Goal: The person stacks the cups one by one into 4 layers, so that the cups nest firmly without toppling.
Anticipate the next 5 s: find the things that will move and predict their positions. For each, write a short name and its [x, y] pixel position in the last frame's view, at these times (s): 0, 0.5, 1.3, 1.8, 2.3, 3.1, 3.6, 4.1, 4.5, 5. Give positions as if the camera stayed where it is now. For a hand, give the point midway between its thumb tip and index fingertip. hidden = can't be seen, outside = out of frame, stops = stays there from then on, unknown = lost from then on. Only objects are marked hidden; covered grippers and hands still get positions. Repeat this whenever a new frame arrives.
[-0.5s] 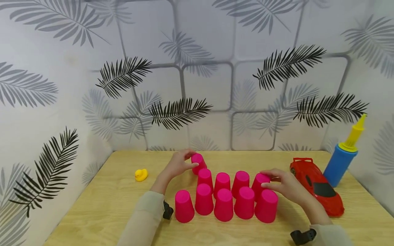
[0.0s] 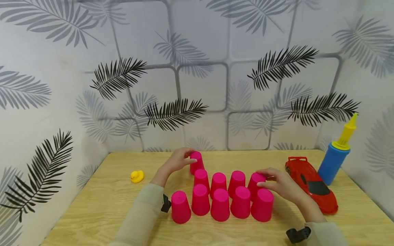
pink plastic cup: [255, 183] [255, 183] [254, 170] [232, 159] [219, 162] [211, 164] stops
pink plastic cup: [180, 207] [180, 207] [180, 207] [180, 207] [180, 207] [180, 207] [180, 207] [180, 207] [177, 204] [169, 177]
left hand: [198, 154] [196, 152] [178, 186] [179, 192] [179, 193] [179, 193] [179, 193] [179, 193] [178, 189] [168, 167]
right hand: [253, 173] [252, 174] [253, 160] [234, 152] [219, 154] [210, 155] [208, 155] [222, 149] [255, 172] [258, 193]

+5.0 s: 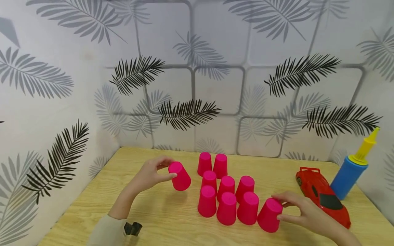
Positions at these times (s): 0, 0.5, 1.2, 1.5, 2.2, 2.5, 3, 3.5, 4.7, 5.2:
pink plastic cup: [179, 176] [209, 150] [238, 158] [238, 163] [236, 167] stops
pink plastic cup: [270, 215] [270, 215] [270, 215] [270, 215] [270, 215] [270, 215] [272, 213] [273, 183] [252, 168] [253, 169]
left hand: [179, 166] [206, 143] [238, 149] [238, 155] [236, 158] [237, 157] [225, 146] [207, 172] [207, 188] [207, 189]
right hand: [269, 200] [267, 201] [269, 202] [268, 201] [268, 201] [268, 201] [270, 199] [273, 175] [250, 160] [256, 160]

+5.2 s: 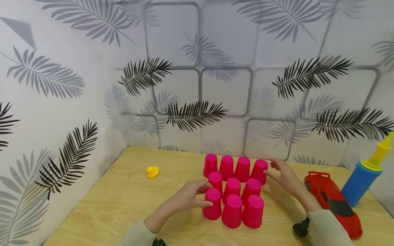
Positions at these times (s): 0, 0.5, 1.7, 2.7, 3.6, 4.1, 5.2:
pink plastic cup: [212, 204] [202, 195] [220, 148] stops
pink plastic cup: [253, 211] [253, 211] [254, 212] [285, 203] [271, 156] [258, 152] [255, 152]
left hand: [213, 191] [204, 181] [221, 141] [210, 141] [210, 171] [216, 173] [216, 173]
right hand: [262, 162] [268, 183] [254, 200] [283, 192] [272, 154] [258, 148] [255, 146]

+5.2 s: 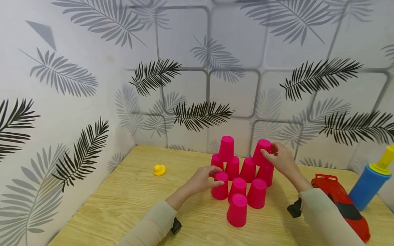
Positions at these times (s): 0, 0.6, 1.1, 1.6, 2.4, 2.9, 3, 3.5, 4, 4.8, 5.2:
pink plastic cup: [220, 186] [218, 180] [228, 151] [243, 142] [246, 151] [244, 149] stops
pink plastic cup: [257, 193] [257, 193] [257, 193] [257, 193] [257, 193] [257, 193] [257, 193] [260, 195] [274, 190] [282, 139] [269, 130]
left hand: [222, 173] [221, 168] [227, 143] [242, 138] [248, 146] [246, 141] [245, 141] [245, 139] [239, 151] [238, 193] [239, 196]
right hand: [261, 147] [271, 167] [257, 179] [257, 183] [258, 184] [258, 184] [258, 184] [259, 184] [274, 178] [287, 136] [271, 125]

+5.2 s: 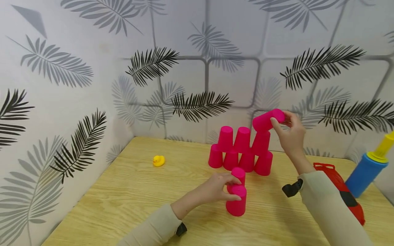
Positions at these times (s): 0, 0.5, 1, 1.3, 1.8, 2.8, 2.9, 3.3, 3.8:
pink plastic cup: [268, 121] [262, 120] [257, 120] stops
pink plastic cup: [236, 201] [236, 201] [236, 201] [236, 201] [231, 204] [225, 116] [229, 115] [234, 118] [234, 118]
left hand: [238, 187] [237, 187] [237, 187] [237, 187] [233, 188] [224, 108] [228, 107] [235, 111] [235, 110]
right hand: [271, 116] [263, 113] [256, 113] [254, 112] [271, 126] [235, 173] [235, 175] [237, 180] [237, 181]

